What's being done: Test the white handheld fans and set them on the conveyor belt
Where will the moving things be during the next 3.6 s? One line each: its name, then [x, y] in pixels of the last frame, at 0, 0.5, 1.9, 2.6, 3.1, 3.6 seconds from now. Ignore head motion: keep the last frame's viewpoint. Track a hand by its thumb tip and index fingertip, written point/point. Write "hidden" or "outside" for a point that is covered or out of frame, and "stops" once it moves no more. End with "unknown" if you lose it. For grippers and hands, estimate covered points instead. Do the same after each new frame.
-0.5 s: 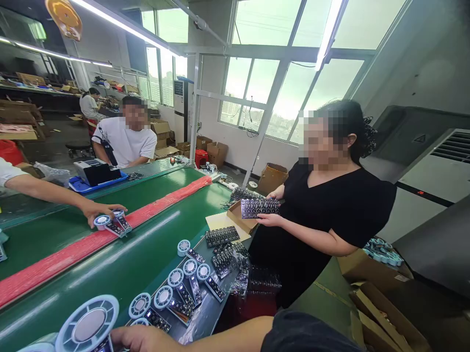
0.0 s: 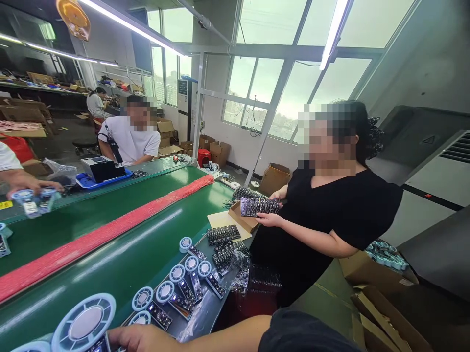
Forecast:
pale blue-white handheld fan: hidden outside outside outside outside [212, 346]

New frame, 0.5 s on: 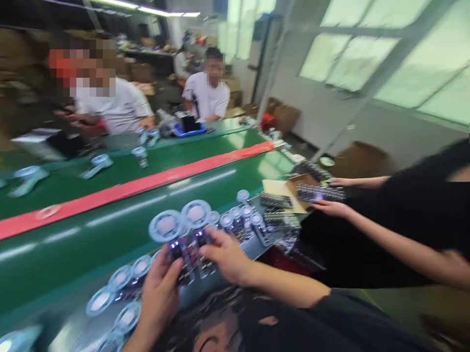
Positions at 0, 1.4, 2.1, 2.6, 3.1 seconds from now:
pale blue-white handheld fan: [171, 240] [176, 254] [178, 269] [175, 284] [194, 304]
pale blue-white handheld fan: [198, 230] [202, 243] [208, 259] [219, 263] [248, 269]
left hand: [183, 257]/[179, 242] [186, 279]/[182, 254] [191, 304]/[181, 267] [189, 307]/[185, 292] [198, 321]/[195, 319]
right hand: [191, 257]/[189, 242] [197, 275]/[195, 251] [202, 295]/[199, 268] [218, 288]/[216, 280] [252, 279]/[251, 273]

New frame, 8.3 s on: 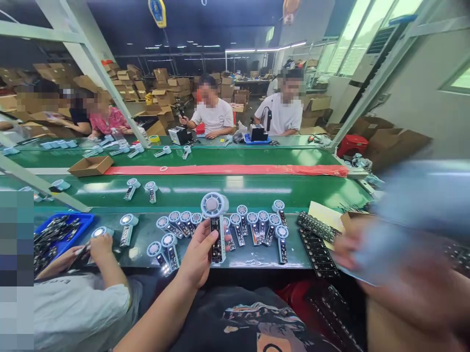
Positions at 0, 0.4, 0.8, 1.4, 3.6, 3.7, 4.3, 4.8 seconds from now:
pale blue-white handheld fan: [215, 220] [209, 233] [208, 219] [216, 206] [183, 213] [193, 208] [244, 219] [247, 212]
pale blue-white handheld fan: [419, 225] [279, 205] [267, 193] [259, 186] [225, 168] stops
pale blue-white handheld fan: [151, 191] [151, 191] [151, 191] [151, 191] [151, 191] [151, 191] [176, 187] [193, 183]
left hand: [221, 229]/[215, 221] [215, 242]/[209, 234] [212, 224]/[207, 222] [217, 211]/[216, 210] [181, 213]/[183, 217] [194, 210]/[195, 211] [185, 192]/[172, 191] [204, 194]/[200, 196]
right hand: [357, 227]/[327, 232] [273, 218]/[276, 207] [262, 206]/[268, 197] [254, 203]/[264, 194] [205, 183]/[206, 187] [197, 203]/[198, 210] [234, 217]/[238, 222] [238, 217]/[242, 221]

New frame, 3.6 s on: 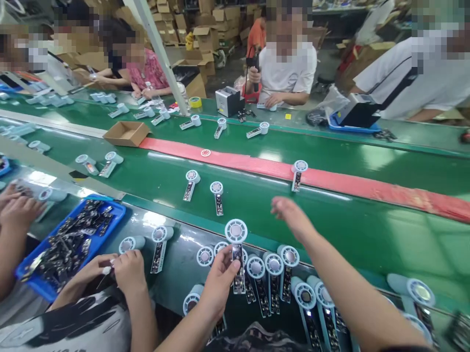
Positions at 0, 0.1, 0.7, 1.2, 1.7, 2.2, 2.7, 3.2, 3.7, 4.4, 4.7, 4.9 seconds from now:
pale blue-white handheld fan: [237, 247] [254, 245] [384, 344] outside outside hidden hidden hidden hidden hidden hidden hidden
pale blue-white handheld fan: [217, 197] [217, 197] [225, 193] [273, 229] hidden hidden hidden hidden hidden hidden hidden hidden
left hand: [239, 257]/[234, 247] [260, 261]/[254, 246] [235, 197]/[216, 189] [280, 233]/[269, 230] unknown
right hand: [275, 202]/[271, 203] [265, 243]/[258, 243] [371, 344]/[347, 319] outside outside unknown

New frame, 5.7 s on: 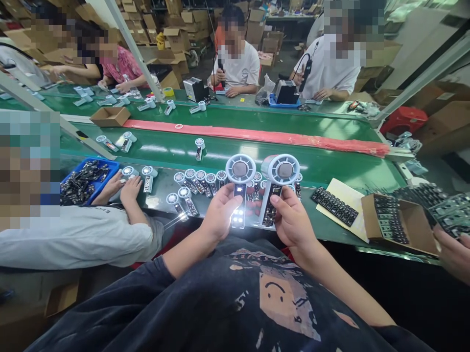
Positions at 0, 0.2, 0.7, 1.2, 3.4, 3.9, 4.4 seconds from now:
pale blue-white handheld fan: [280, 183] [281, 182] [285, 181] [283, 182] [293, 216] [291, 210] [298, 214]
pale blue-white handheld fan: [239, 183] [240, 183] [240, 182] [241, 183] [282, 208] stops
left hand: [245, 196]/[242, 186] [246, 197]/[242, 187] [246, 197]/[242, 186] [247, 197]/[242, 187] [284, 216]/[280, 216] unknown
right hand: [270, 195]/[271, 188] [270, 195]/[271, 189] [273, 195]/[274, 188] [272, 195]/[274, 188] [284, 213]/[285, 223] [281, 208]/[282, 218] [290, 213]/[290, 222]

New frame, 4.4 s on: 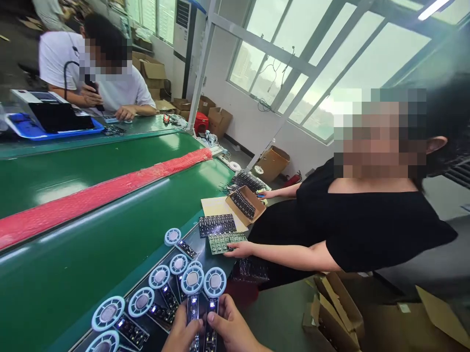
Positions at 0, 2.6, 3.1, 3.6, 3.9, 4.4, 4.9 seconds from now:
pale blue-white handheld fan: [214, 295] hidden hidden [210, 278] [162, 327] outside hidden
pale blue-white handheld fan: [192, 293] hidden hidden [182, 289] outside hidden hidden
pale blue-white handheld fan: [24, 302] [24, 302] [24, 302] [24, 302] [24, 302] [46, 282] outside

